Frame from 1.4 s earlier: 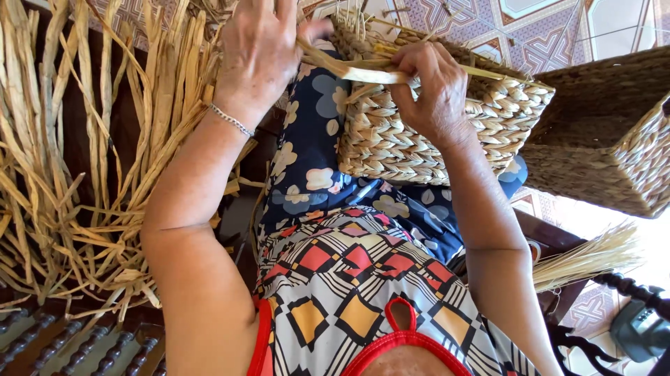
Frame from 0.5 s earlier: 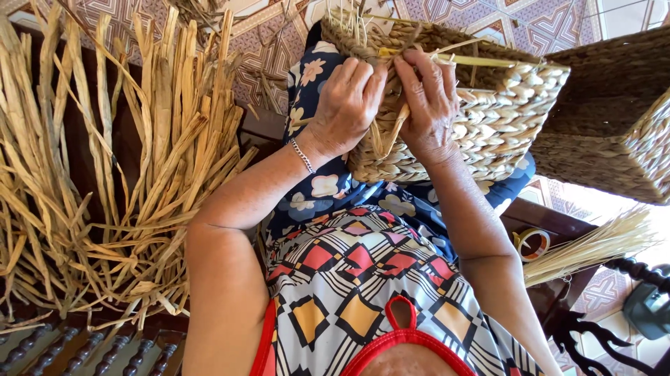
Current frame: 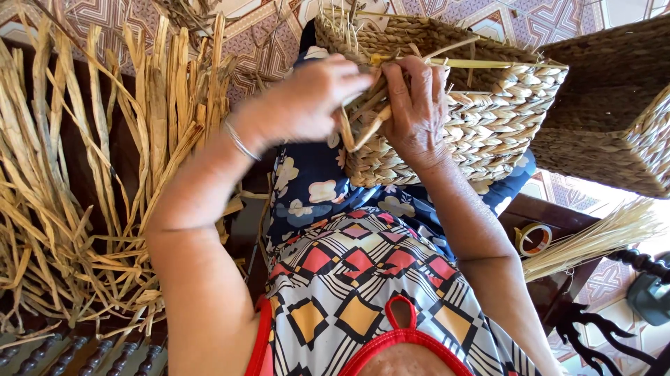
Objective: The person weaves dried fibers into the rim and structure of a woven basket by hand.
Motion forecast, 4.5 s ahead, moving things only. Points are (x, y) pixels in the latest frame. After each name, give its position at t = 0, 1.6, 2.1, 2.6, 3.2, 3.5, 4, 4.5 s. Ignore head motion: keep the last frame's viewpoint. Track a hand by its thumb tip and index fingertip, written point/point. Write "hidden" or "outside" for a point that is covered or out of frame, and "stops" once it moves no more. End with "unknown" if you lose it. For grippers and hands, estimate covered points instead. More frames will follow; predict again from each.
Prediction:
unfinished woven basket: (445, 104) (425, 106) (426, 104) (421, 107) (416, 103) (420, 99) (420, 97) (420, 103)
dried fiber strand: (368, 131) (324, 107) (321, 106) (326, 105) (326, 115) stops
right hand: (379, 90)/(389, 60) (393, 72)/(394, 54) (399, 64)/(389, 43) (391, 63)/(393, 54) (394, 82)/(393, 70) (394, 84)/(392, 71) (395, 87)/(393, 71) (392, 83)/(390, 63)

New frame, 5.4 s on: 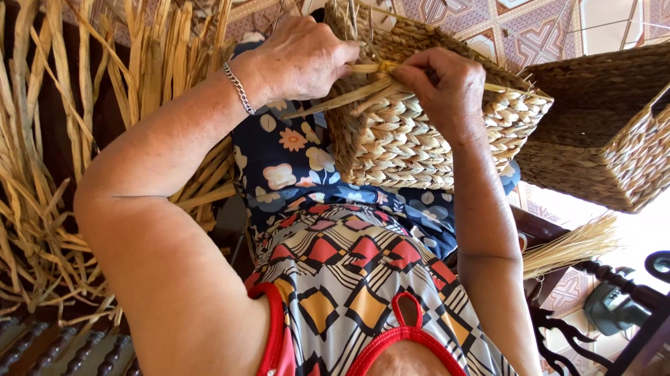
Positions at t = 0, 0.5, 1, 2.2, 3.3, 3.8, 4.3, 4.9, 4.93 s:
unfinished woven basket: (431, 104) (426, 105) (424, 108) (425, 100) (394, 76) (387, 79) (397, 82) (402, 77) (403, 77)
dried fiber strand: (340, 100) (346, 87) (281, 63) hidden (501, 110) (473, 99) (468, 109) (480, 140) (480, 139)
left hand: (348, 74)/(337, 67) (325, 103)/(301, 103) (381, 107)/(334, 93) (277, 12)/outside (298, 36)/(262, 1) (265, 35)/(239, 11) (487, 87)/(489, 85) (494, 107)/(510, 100) (499, 100)/(517, 91)
right hand: (400, 63)/(408, 66) (391, 64)/(392, 44) (387, 54)/(384, 45) (467, 27)/(490, 30) (534, 100)/(541, 90) (529, 94)/(536, 81) (528, 93)/(533, 88) (525, 89)/(534, 81) (525, 88)/(532, 83)

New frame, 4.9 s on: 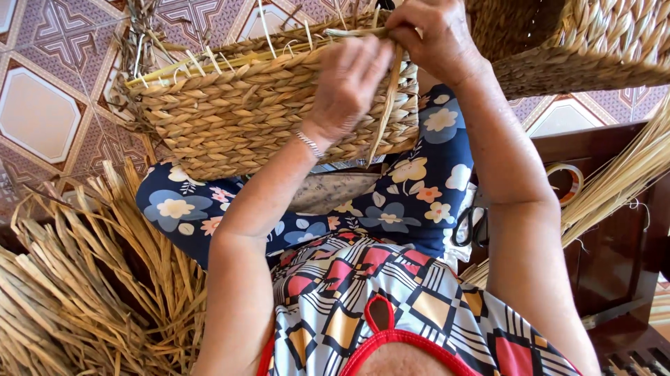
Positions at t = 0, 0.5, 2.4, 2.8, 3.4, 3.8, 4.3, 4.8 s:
unfinished woven basket: (277, 102) (272, 106) (299, 71) (297, 80) (266, 92) (261, 91) stops
dried fiber strand: (388, 102) (388, 104) (416, 64) (409, 69) (369, 90) (361, 87) (354, 88) (332, 1)
long dried fiber strand: hidden hidden hidden hidden (175, 178) (217, 136) (242, 123) (224, 140)
left hand: (380, 58)/(381, 42) (348, 61)/(339, 66) unknown
right hand: (394, 30)/(393, 23) (390, 26)/(398, 29) (414, 1)/(416, 1) (402, 5)/(405, 5) (393, 19)/(391, 14) (387, 30)/(385, 25) (378, 7)/(387, 7) (372, 16)/(369, 12)

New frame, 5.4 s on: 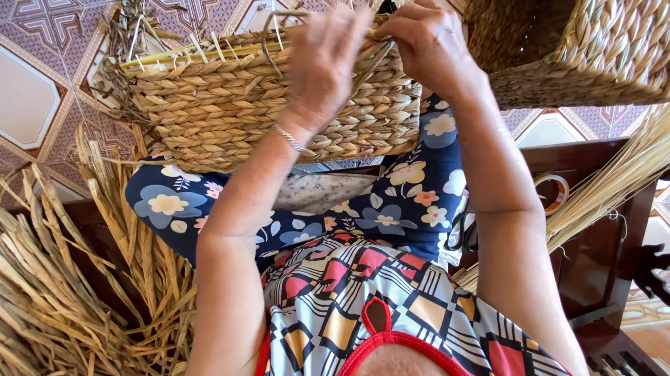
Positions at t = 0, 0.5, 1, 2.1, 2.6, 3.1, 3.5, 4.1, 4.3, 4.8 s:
long dried fiber strand: (262, 146) (311, 132) (226, 114) hidden hidden (299, 124) (279, 97) (263, 99) (206, 108) (208, 94)
left hand: (352, 39)/(360, 18) (336, 64)/(336, 61) (337, 67)/(332, 61) (370, 39)/(369, 34) (352, 70)/(367, 50) unknown
right hand: (391, 33)/(386, 34) (390, 21)/(399, 14) (390, 46)/(376, 32) (390, 35)/(388, 28) (378, 34)/(376, 34) (367, 45)/(372, 40) (368, 27)/(376, 30) (365, 20)/outside (363, 29)/(360, 25) (369, 29)/(365, 23)

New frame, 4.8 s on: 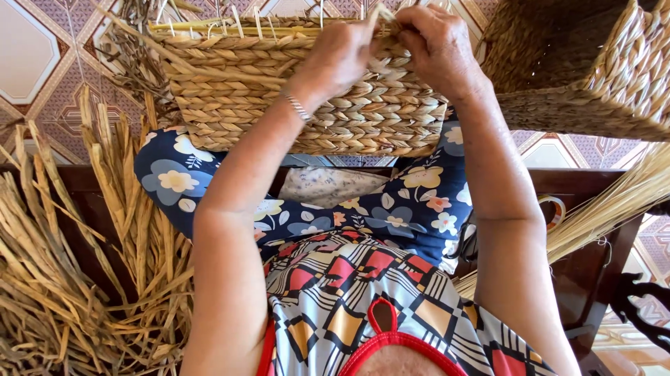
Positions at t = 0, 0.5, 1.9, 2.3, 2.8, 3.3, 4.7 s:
long dried fiber strand: (230, 75) (212, 110) (239, 72) hidden hidden hidden (223, 91)
left hand: (377, 47)/(376, 37) (380, 52)/(383, 48) (336, 60)/(335, 52) (361, 20)/(358, 20) (348, 42)/(352, 25) (316, 9)/(317, 24) (315, 35)/(316, 26)
right hand: (401, 32)/(399, 25) (388, 30)/(388, 29) (374, 50)/(375, 44) (386, 32)/(386, 29) (378, 32)/(377, 35) (378, 32)/(385, 40) (361, 40)/(356, 30)

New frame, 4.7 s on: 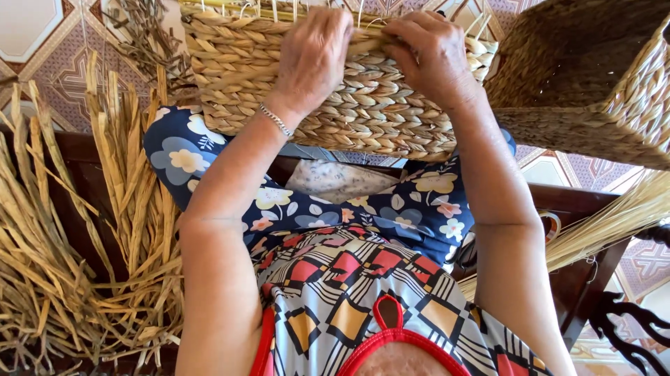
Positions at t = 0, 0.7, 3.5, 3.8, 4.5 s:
long dried fiber strand: (246, 75) (257, 104) (327, 81) (357, 67) (255, 104)
long dried fiber strand: hidden hidden hidden (185, 85) (225, 82)
left hand: (346, 31)/(349, 22) (383, 59)/(380, 54) unknown
right hand: (392, 42)/(389, 31) (389, 26)/(391, 31) (398, 39)/(393, 38) (390, 40)/(390, 43) (399, 23)/(402, 26)

